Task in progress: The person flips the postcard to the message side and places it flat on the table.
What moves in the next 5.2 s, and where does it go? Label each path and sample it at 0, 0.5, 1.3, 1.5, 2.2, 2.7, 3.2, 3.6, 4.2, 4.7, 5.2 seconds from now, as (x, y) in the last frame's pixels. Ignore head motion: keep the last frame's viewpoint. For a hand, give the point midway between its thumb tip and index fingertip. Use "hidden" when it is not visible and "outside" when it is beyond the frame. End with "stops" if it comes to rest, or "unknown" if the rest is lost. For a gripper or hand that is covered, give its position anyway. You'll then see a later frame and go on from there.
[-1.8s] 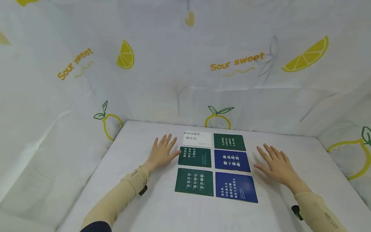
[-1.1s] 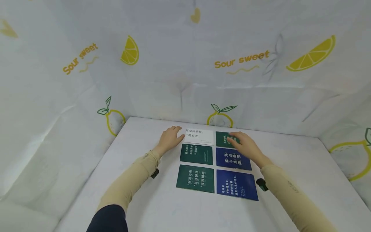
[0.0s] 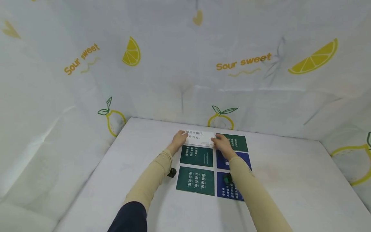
white postcard with black text: (200, 138) (200, 135) (201, 129) (201, 131) (200, 138) stops
green postcard with four text lines: (232, 142) (232, 142) (232, 142) (232, 142) (232, 142) (232, 142) (232, 142) (232, 142) (233, 142) (235, 140) (235, 133)
left hand: (190, 133) (190, 130) (192, 127) (192, 130) (191, 142) (191, 142) (199, 134) (219, 133) (224, 134) (223, 132) (225, 128)
right hand: (219, 137) (221, 135) (220, 130) (219, 135) (217, 147) (216, 145) (229, 136) (247, 139) (252, 143) (256, 144) (257, 133)

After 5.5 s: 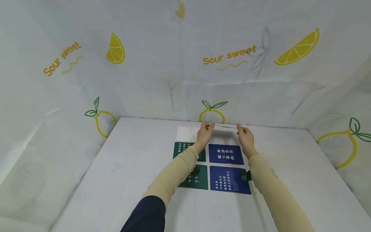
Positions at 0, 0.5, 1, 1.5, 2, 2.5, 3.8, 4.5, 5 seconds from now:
green postcard with four text lines: (225, 126) (224, 131) (223, 136) stops
left hand: (216, 123) (216, 136) (215, 139) (215, 142) (215, 138) (212, 131) (186, 145) (180, 148) (180, 143)
right hand: (245, 126) (243, 132) (241, 139) (241, 140) (243, 137) (232, 133) (208, 150) (211, 151) (212, 145)

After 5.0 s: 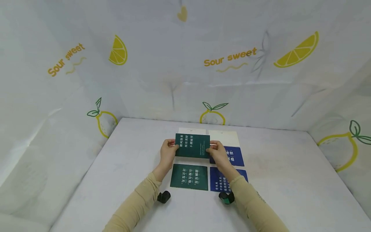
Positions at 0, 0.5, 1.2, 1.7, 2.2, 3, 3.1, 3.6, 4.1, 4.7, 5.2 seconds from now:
blue postcard with two text lines: (227, 155) (227, 155) (227, 155) (227, 155) (227, 155) (227, 155) (227, 155) (226, 156) (226, 155) (227, 152) (230, 147)
left hand: (181, 144) (178, 138) (180, 149) (181, 153) (181, 154) (202, 149) (208, 150) (218, 151) (215, 150) (216, 152) (217, 145)
right hand: (213, 146) (214, 142) (209, 151) (207, 155) (208, 156) (228, 150) (232, 150) (246, 154) (246, 156) (248, 154) (253, 145)

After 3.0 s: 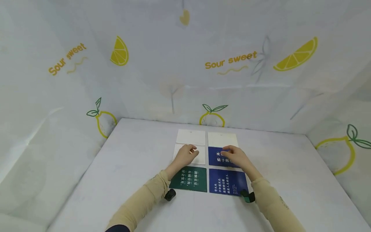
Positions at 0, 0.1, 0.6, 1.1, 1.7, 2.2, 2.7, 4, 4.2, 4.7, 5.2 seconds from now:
blue postcard with two text lines: (225, 157) (225, 157) (226, 157) (225, 157) (227, 153) (229, 149) (229, 148) (226, 158) stops
left hand: (202, 150) (207, 151) (218, 152) (214, 152) (215, 153) (216, 147) (215, 146) (218, 160) (216, 161) (217, 156) (204, 164)
right hand: (227, 151) (231, 152) (246, 155) (245, 158) (247, 156) (252, 147) (252, 148) (246, 161) (245, 161) (241, 157) (223, 165)

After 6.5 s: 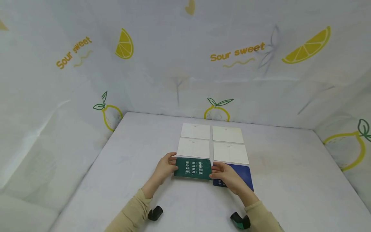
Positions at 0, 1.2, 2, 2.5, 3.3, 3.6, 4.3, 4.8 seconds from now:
green postcard with three text lines: (193, 168) (195, 156) (193, 167) stops
left hand: (181, 161) (180, 152) (182, 166) (182, 168) (184, 167) (196, 164) (220, 171) (220, 168)
right hand: (216, 170) (219, 157) (213, 169) (211, 172) (212, 169) (222, 166) (253, 171) (256, 172)

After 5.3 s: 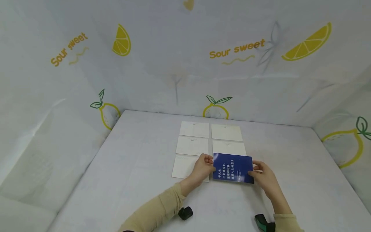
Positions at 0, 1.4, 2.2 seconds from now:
left hand: (219, 166) (225, 166) (221, 176)
right hand: (256, 168) (260, 166) (256, 175)

